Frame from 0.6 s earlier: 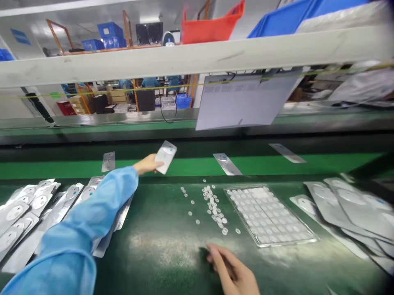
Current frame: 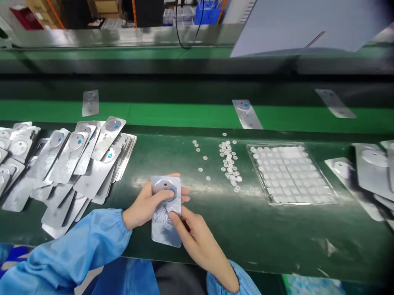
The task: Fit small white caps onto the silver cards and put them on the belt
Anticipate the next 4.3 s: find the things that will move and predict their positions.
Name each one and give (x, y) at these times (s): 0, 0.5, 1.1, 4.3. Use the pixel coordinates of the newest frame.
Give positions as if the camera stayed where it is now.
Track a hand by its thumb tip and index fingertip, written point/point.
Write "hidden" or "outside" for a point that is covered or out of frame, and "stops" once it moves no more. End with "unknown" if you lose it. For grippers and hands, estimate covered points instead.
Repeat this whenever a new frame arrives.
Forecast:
silver card with round camera recess: (166, 211) (166, 215) (167, 217) (174, 223)
left hand: (178, 192)/(180, 176) (181, 199)/(186, 187) (170, 191)/(185, 190) (167, 190)/(175, 177)
right hand: (170, 213)/(172, 227) (186, 204)/(176, 195) (183, 202)/(178, 201) (323, 265)/(317, 254)

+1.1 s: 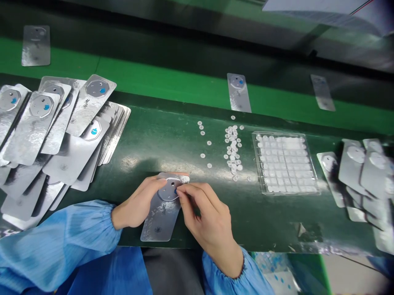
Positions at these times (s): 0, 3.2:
silver card with round camera recess: (164, 208) (172, 215)
left hand: (168, 179)/(185, 178) (165, 178)/(174, 163)
right hand: (183, 191)/(176, 191) (302, 246)/(294, 235)

